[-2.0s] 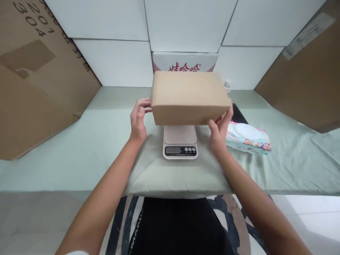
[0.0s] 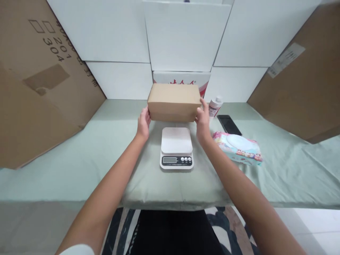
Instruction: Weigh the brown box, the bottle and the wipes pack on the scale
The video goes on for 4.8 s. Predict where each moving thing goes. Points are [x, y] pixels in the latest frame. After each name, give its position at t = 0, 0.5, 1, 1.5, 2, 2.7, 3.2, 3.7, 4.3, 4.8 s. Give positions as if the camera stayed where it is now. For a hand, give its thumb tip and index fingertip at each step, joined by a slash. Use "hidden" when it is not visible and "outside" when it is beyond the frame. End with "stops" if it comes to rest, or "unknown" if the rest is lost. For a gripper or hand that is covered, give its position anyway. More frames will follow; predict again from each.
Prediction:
white bottle with red label: [214, 110] [214, 110] [208, 109] [178, 122] [178, 123] [205, 110] stops
colorful wet wipes pack: [237, 147] [237, 147] [237, 147] [237, 147] [237, 147] [237, 147] [237, 147] [239, 149] [203, 133] [179, 134]
left hand: [143, 108]/[154, 105] [140, 112]/[145, 107] [139, 112]/[145, 107] [138, 111]/[145, 107] [138, 111]/[145, 106] [137, 111]/[144, 106] [137, 110]/[139, 104] [226, 161]/[228, 129] [195, 150]/[191, 115] [171, 148]/[167, 122]
right hand: [198, 109]/[200, 99] [209, 111]/[222, 101] [198, 118]/[205, 113] [174, 138]/[175, 128] [174, 135]/[176, 127] [194, 117]/[201, 112] [197, 118]/[214, 109] unknown

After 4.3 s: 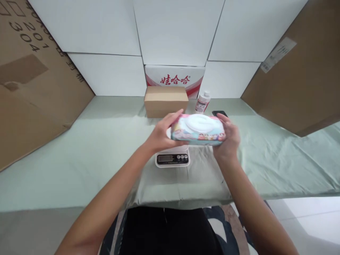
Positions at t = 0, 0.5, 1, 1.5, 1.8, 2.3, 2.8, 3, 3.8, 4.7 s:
white bottle with red label: [202, 104] [202, 104] [202, 104] [202, 104] [202, 104] [202, 104] [202, 104] [202, 104] [181, 116] [173, 120]
colorful wet wipes pack: [198, 130] [174, 131] [173, 130] [172, 131] [171, 131] [234, 139] [250, 145] stops
left hand: [190, 147]/[186, 111] [166, 145]/[161, 118] [159, 147]/[154, 113] [163, 147]/[156, 115] [163, 146]/[156, 114] [229, 157]/[217, 117] [239, 149]/[229, 119] [174, 113]/[166, 100] [132, 112]/[130, 113] [128, 113]/[130, 114]
right hand: [226, 122]/[217, 117] [193, 122]/[190, 118] [200, 121]/[195, 115] [188, 129]/[186, 118] [188, 126]/[186, 118] [266, 134]/[248, 126] [281, 145]/[278, 137] [253, 131]/[254, 123] [174, 133]/[176, 122] [172, 134]/[174, 118]

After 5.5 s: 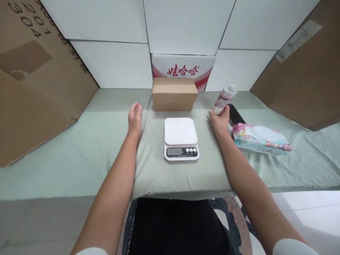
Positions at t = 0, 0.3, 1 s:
left hand: [141, 105]/[139, 103] [156, 105]/[155, 99] [150, 103]/[151, 99]
right hand: [209, 108]/[221, 103] [198, 106]/[205, 93] unknown

